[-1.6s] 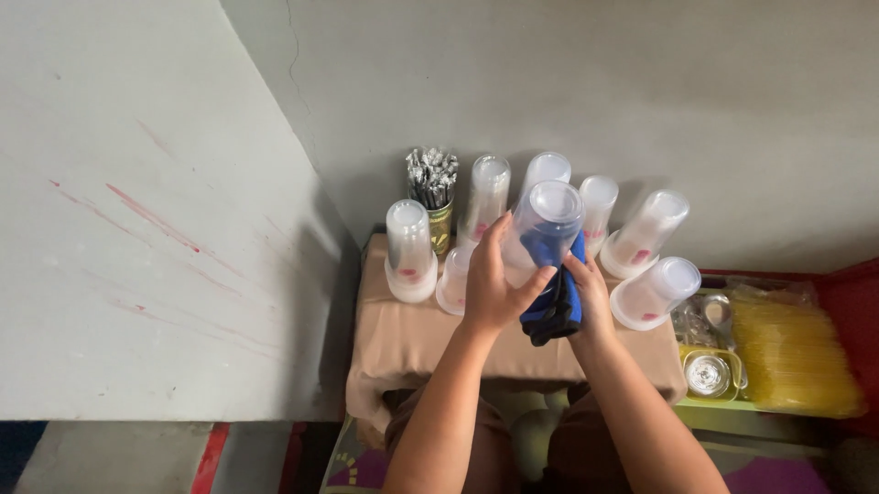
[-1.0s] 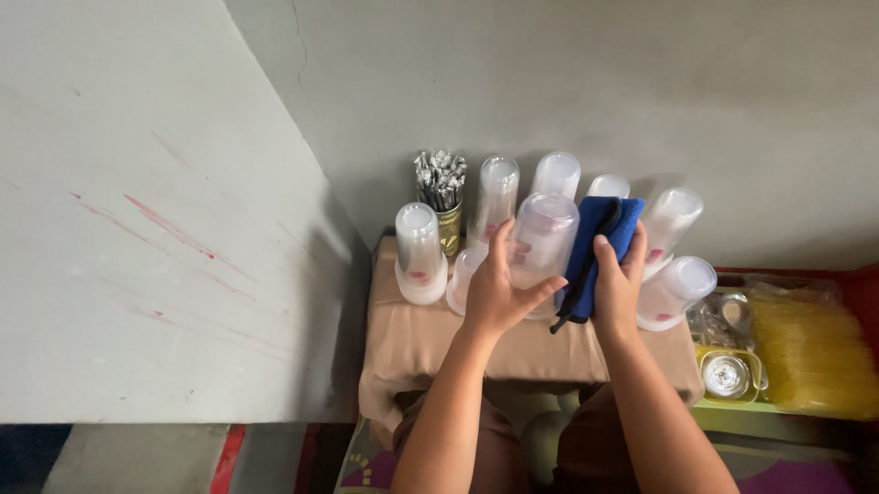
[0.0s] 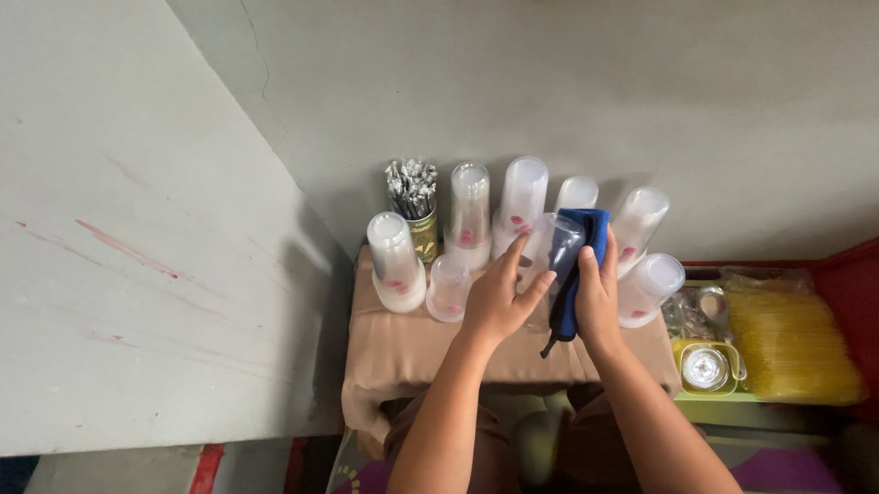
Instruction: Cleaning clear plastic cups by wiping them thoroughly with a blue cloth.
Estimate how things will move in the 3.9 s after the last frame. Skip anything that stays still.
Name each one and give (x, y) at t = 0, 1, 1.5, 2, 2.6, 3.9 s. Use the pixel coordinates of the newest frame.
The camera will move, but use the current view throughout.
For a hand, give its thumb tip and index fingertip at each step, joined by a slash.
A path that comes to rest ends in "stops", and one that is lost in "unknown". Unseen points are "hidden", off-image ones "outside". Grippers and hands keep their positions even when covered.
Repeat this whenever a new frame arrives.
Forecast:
blue cloth with black trim: (577, 270) (535, 344) (533, 337) stops
clear plastic cup: (549, 261) (487, 249) (522, 250) (544, 237) (568, 240) (687, 248)
left hand: (552, 274)/(526, 235) (505, 251)/(464, 232) (514, 250)/(495, 226) (544, 257)/(525, 227) (569, 272)/(540, 225) (583, 277)/(549, 225)
right hand: (590, 250)/(605, 221) (508, 312)/(518, 302) (549, 271)/(531, 247) (553, 284)/(575, 227) (577, 284)/(593, 225) (674, 285)/(716, 234)

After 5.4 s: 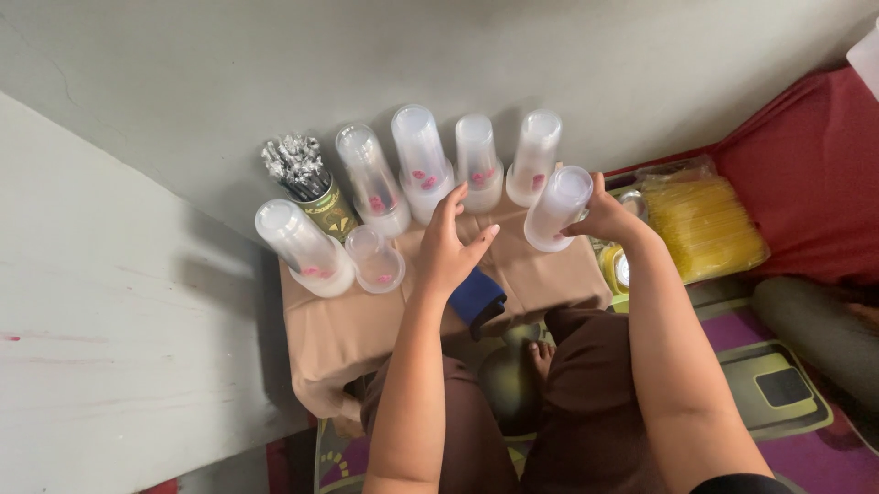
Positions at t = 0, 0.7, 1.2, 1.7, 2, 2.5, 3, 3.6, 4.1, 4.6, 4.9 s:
clear plastic cup: (559, 209) (556, 211) (555, 211) (510, 217) stops
clear plastic cup: (374, 258) (374, 258) (374, 258) (374, 258) (370, 260) (364, 264) (392, 223) (445, 202) (461, 199) (458, 195) (452, 202)
clear plastic cup: hidden hidden hidden hidden hidden hidden hidden (397, 240) (403, 260) (393, 258) (404, 251)
left hand: (496, 231)/(465, 187) (476, 233)/(465, 190) (476, 234)/(466, 191) (429, 224)/(411, 195) (352, 235)/(332, 218) (337, 242)/(319, 228) (355, 267)/(329, 230) (425, 272)/(372, 218) (425, 282)/(390, 228) (424, 270)/(377, 237) (422, 278)/(386, 225)
right hand: (563, 233)/(585, 186) (560, 238)/(580, 190) (577, 234)/(580, 191) (525, 186)/(524, 154) (377, 257)/(368, 210) (358, 273)/(344, 226) (380, 219)/(392, 176) (466, 171)/(469, 151) (476, 166)/(490, 151) (473, 170)/(491, 152) (472, 169)/(485, 157)

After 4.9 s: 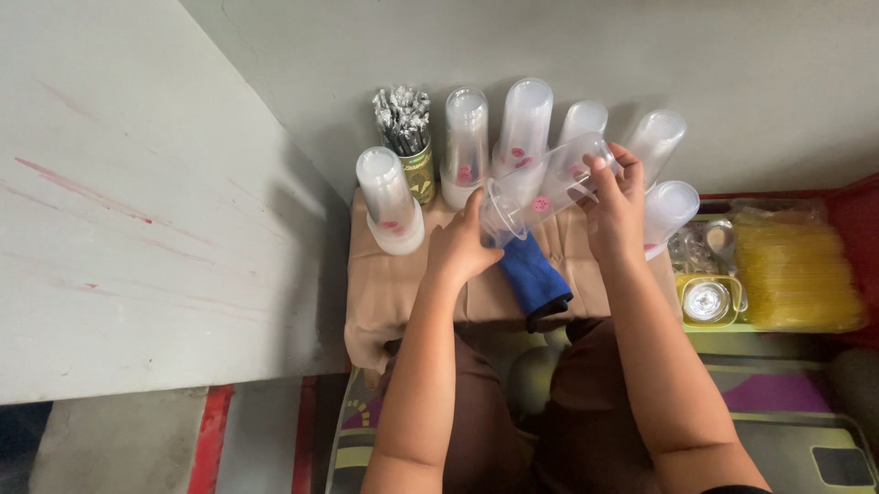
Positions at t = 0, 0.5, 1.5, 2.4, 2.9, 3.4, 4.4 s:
blue cloth with black trim: (534, 276) (534, 276) (534, 276) (534, 276) (534, 276) (534, 276) (539, 240)
clear plastic cup: (549, 185) (544, 187) (555, 184) (561, 185) (561, 186) (529, 209) (478, 182)
clear plastic cup: (492, 222) (473, 264) (461, 231) (449, 234) (448, 224) (437, 225) (437, 225)
left hand: (501, 254)/(479, 192) (498, 241)/(475, 209) (480, 228)/(448, 199) (471, 220)/(435, 193) (482, 205)/(439, 184) (547, 245)/(503, 181) (487, 192)/(458, 172)
right hand: (598, 156)/(611, 146) (591, 158)/(598, 150) (604, 158)/(611, 149) (615, 159)/(620, 151) (613, 160)/(619, 150) (590, 169)/(572, 142) (524, 233)/(531, 197)

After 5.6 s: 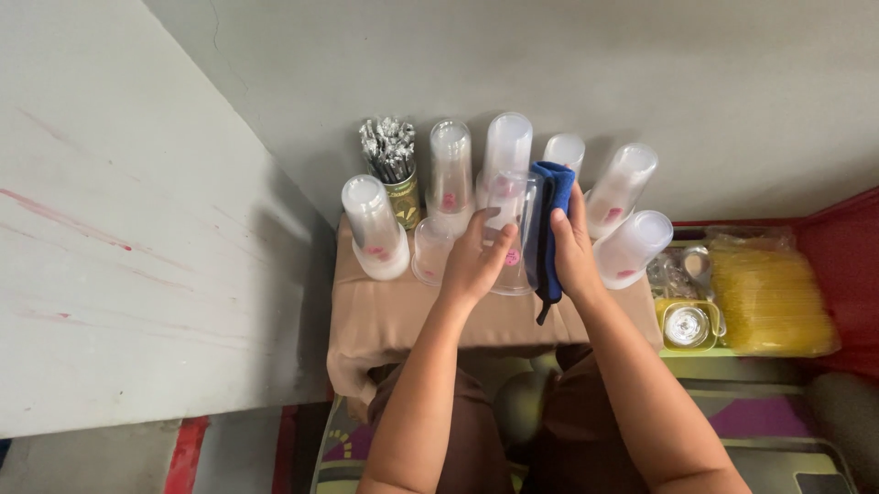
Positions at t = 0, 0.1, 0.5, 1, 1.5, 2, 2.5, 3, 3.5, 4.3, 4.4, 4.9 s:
blue cloth with black trim: (549, 231) (543, 231) (534, 229) (535, 224) (505, 229) (526, 227) (544, 228) (564, 229) (573, 228) (569, 238) (570, 238) (541, 233)
clear plastic cup: (510, 232) (503, 230) (494, 224) (506, 240) (476, 220) (499, 233) (506, 236) (528, 237) (536, 238) (531, 238) (531, 239) (518, 252)
left hand: (514, 226)/(498, 213) (518, 224)/(487, 210) (508, 224)/(481, 205) (513, 238)/(486, 222) (483, 223)/(450, 201) (499, 235)/(477, 208) (514, 231)/(487, 205) (539, 244)/(516, 225) (553, 238)/(519, 213) (552, 232)/(516, 204) (555, 240)/(516, 206) (542, 281)/(514, 230)
right hand: (553, 213)/(566, 173) (544, 216)/(561, 174) (526, 222)/(552, 175) (559, 204)/(557, 171) (508, 241)/(523, 186) (541, 214)/(549, 173) (555, 223)/(568, 183) (583, 215)/(583, 180) (586, 215)/(587, 181) (578, 212)/(580, 179) (579, 210)/(581, 180) (533, 255)/(529, 208)

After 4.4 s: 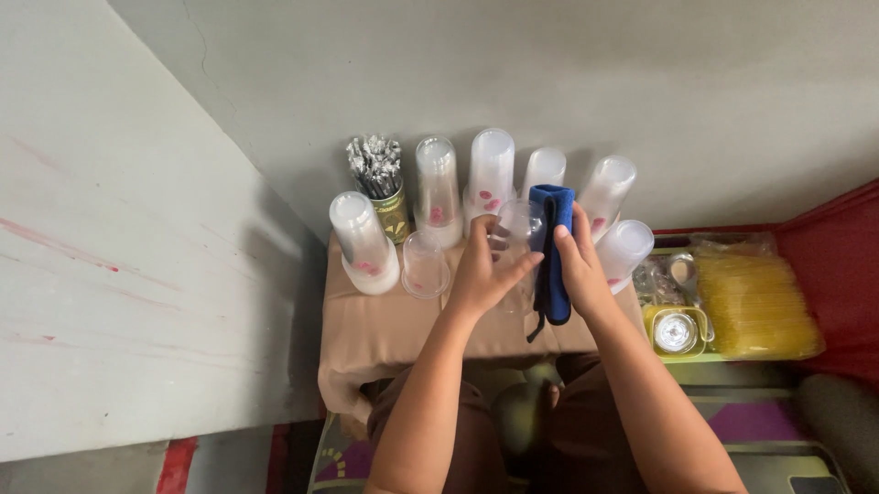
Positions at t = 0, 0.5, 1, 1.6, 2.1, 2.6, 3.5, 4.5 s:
blue cloth with black trim: (552, 252) (523, 249) (521, 256) (518, 253) (540, 238) (484, 275) (457, 258) (466, 278)
clear plastic cup: (515, 255) (503, 268) (503, 271) (484, 255) (436, 239) (431, 222) (454, 232) (452, 240)
left hand: (538, 255)/(499, 223) (527, 296)/(498, 247) (521, 298)/(494, 245) (507, 259)/(474, 222) (414, 214)/(395, 206) (422, 229)/(380, 216) (436, 226)/(423, 207) (457, 233)/(417, 218)
right hand: (559, 225)/(561, 197) (517, 271)/(511, 225) (529, 241)/(513, 218) (531, 232)/(525, 202) (531, 232)/(555, 201) (470, 281)/(481, 230) (462, 296)/(446, 250) (469, 303)/(476, 240)

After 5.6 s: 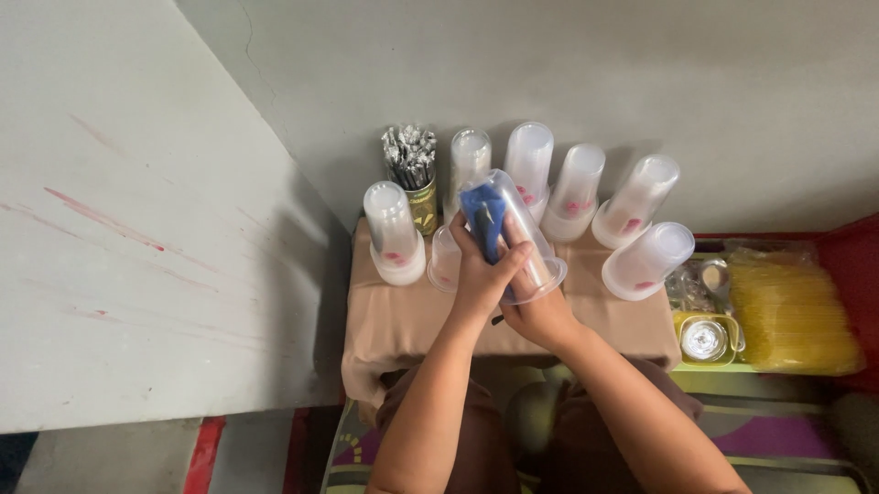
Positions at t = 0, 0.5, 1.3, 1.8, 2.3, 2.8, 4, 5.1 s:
blue cloth with black trim: (489, 236) (498, 253) (501, 254) (496, 242) (501, 255) (500, 245) (504, 257) (503, 231)
left hand: (531, 248)/(472, 209) (513, 241)/(456, 201) (501, 224)/(473, 194) (514, 234)/(471, 198) (505, 235)/(466, 207) (536, 253)/(474, 205) (515, 225)/(491, 204) (532, 241)/(498, 206)
right hand: (498, 289)/(494, 238) (501, 295)/(495, 257) (506, 288)/(521, 221) (493, 286)/(505, 228) (503, 290)/(529, 216) (493, 272)/(545, 212) (505, 286)/(533, 226) (496, 255)/(526, 204)

